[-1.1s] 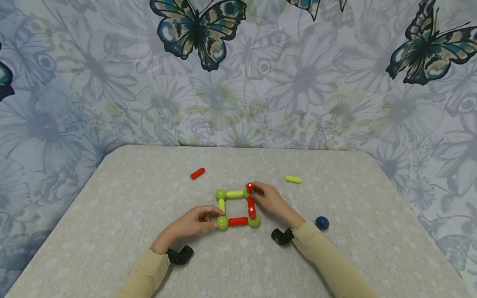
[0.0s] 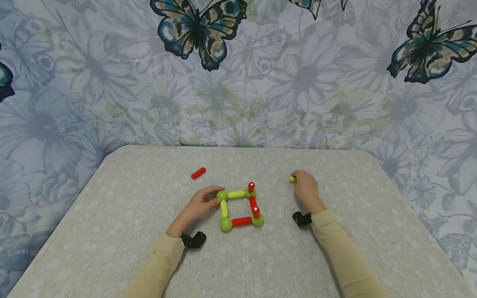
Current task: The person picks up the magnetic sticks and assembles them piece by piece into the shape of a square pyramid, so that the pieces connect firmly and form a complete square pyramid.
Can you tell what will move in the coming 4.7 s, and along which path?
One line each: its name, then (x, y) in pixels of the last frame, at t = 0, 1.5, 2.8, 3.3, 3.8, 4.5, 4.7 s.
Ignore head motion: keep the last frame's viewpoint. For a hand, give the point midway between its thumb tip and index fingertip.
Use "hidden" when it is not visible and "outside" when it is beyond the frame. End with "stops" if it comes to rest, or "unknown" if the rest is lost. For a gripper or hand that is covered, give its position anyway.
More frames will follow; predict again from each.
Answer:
red magnetic stick: (251, 188) (251, 188) (251, 188) (247, 182) (233, 184) stops
red magnetic stick: (256, 213) (256, 213) (256, 213) (263, 202) (260, 184) stops
lime green magnetic stick: (293, 179) (225, 216) (226, 215) (236, 215) (261, 211) stops
left hand: (217, 194) (217, 195) (217, 195) (218, 199) (221, 216) (196, 173) (195, 178)
right hand: (286, 179) (217, 215) (248, 220) (255, 207) (250, 189) stops

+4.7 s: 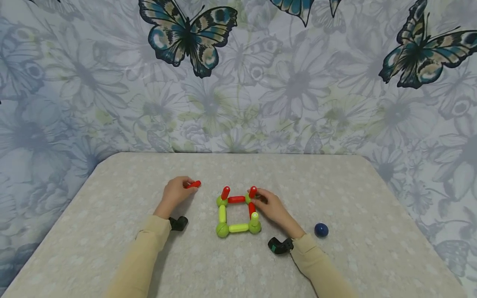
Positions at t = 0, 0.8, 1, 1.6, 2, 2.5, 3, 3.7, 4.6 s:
red magnetic stick: (225, 193) (225, 193) (225, 193) (225, 193) (225, 193) (225, 193) (225, 193) (226, 208) (224, 211)
red magnetic stick: (253, 192) (253, 192) (253, 192) (253, 192) (253, 192) (253, 192) (253, 192) (244, 208) (244, 212)
lime green magnetic stick: (255, 219) (255, 219) (255, 219) (255, 219) (247, 221) (247, 220) (246, 227) stops
red magnetic stick: (194, 185) (221, 213) (224, 218) (222, 225) (224, 226) (226, 226) (225, 230) stops
left hand: (189, 186) (216, 215) (219, 219) (218, 224) (220, 224) (223, 225) (221, 212) stops
right hand: (243, 196) (244, 196) (244, 196) (250, 217) (239, 225) (239, 223) (248, 206) (234, 209) (296, 211)

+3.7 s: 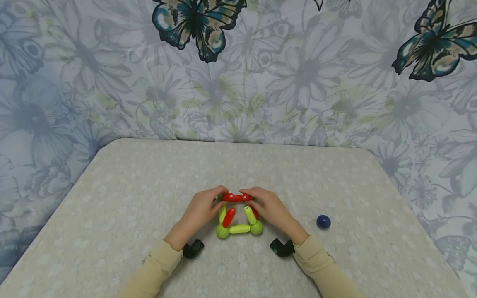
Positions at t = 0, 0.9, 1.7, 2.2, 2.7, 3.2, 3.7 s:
dark blue magnetic ball: (323, 222) (323, 222) (261, 199) (239, 203) stops
right hand: (237, 198) (299, 202) (246, 198) (222, 202) (231, 207) (241, 217) (236, 220)

